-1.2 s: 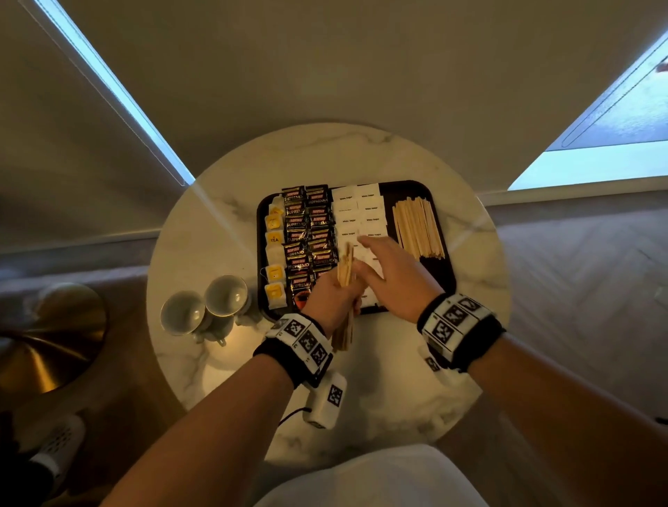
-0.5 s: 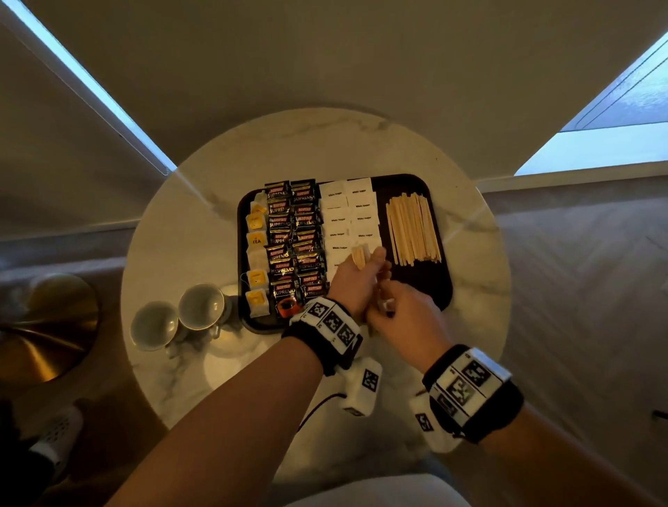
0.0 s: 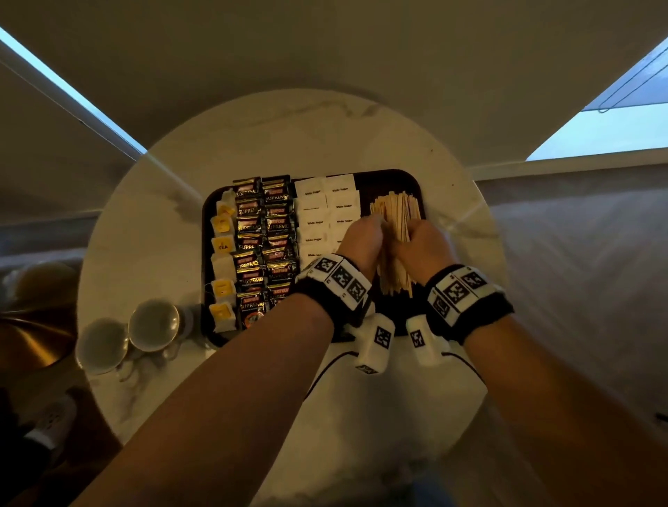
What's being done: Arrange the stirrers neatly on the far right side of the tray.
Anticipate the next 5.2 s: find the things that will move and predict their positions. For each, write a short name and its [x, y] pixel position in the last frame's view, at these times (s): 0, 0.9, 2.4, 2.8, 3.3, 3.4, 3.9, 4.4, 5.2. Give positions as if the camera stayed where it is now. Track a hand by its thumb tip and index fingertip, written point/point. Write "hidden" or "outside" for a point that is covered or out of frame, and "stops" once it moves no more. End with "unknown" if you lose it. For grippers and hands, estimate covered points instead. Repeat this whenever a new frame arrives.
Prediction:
bunch of wooden stirrers: [392, 254] [390, 239] [397, 242] [396, 241] [395, 238] [395, 238] [389, 240] [383, 234] [386, 232]
left hand: [384, 222]/[394, 231] [381, 228]/[377, 225] [417, 205]/[406, 190] [411, 203]/[400, 188] [403, 203]/[390, 190] [403, 202]/[390, 189] [407, 205]/[396, 190] [387, 222]/[371, 220] [384, 223]/[370, 224]
right hand: [387, 237]/[393, 241] [410, 232]/[417, 217] [409, 297]/[407, 293] [383, 306]/[378, 297] [382, 305]/[371, 284] [381, 308]/[369, 286] [411, 274]/[412, 253] [400, 253]/[399, 231] [399, 263]/[399, 243]

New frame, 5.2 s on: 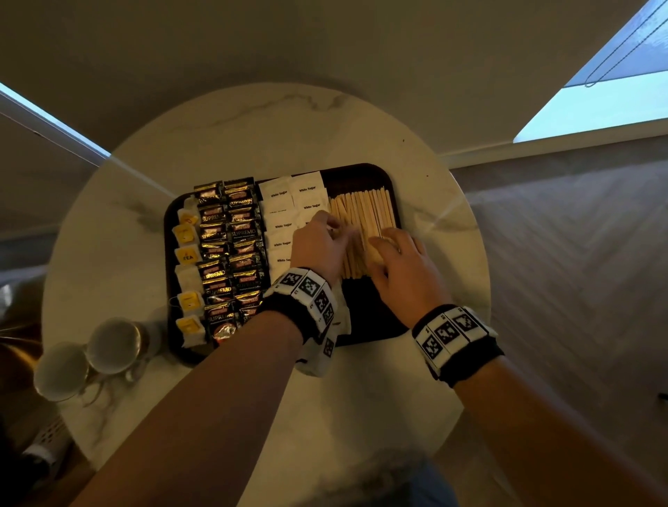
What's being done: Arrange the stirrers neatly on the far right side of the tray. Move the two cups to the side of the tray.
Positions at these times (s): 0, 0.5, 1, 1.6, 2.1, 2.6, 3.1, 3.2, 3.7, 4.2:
bunch of wooden stirrers: [362, 230] [285, 170] stops
black tray of sachets: [287, 260] [294, 262] [292, 251] [233, 198] [204, 199] stops
white cup: [64, 371] [64, 371] [64, 371] [64, 371] [64, 371] [64, 371] [72, 364] [72, 361] [121, 350] [308, 239]
white cup: [116, 346] [116, 346] [116, 346] [116, 346] [116, 346] [116, 346] [123, 344] [126, 345] [213, 331] [383, 224]
left hand: [353, 223]/[341, 224] [250, 368]/[252, 358] [242, 351]/[250, 327] [189, 288]/[184, 259] [164, 274]/[162, 260] [9, 376]/[15, 375] [92, 390]/[95, 401] [89, 387]/[97, 401] [137, 378]/[149, 389] [320, 279]/[323, 292]
right hand: [371, 264]/[371, 242] [362, 339]/[367, 325] [364, 328]/[367, 317] [299, 266]/[305, 257] [269, 265]/[279, 250] [145, 388]/[166, 387] [115, 374]/[134, 385] [124, 374]/[139, 384] [219, 358]/[214, 370] [391, 255]/[386, 266]

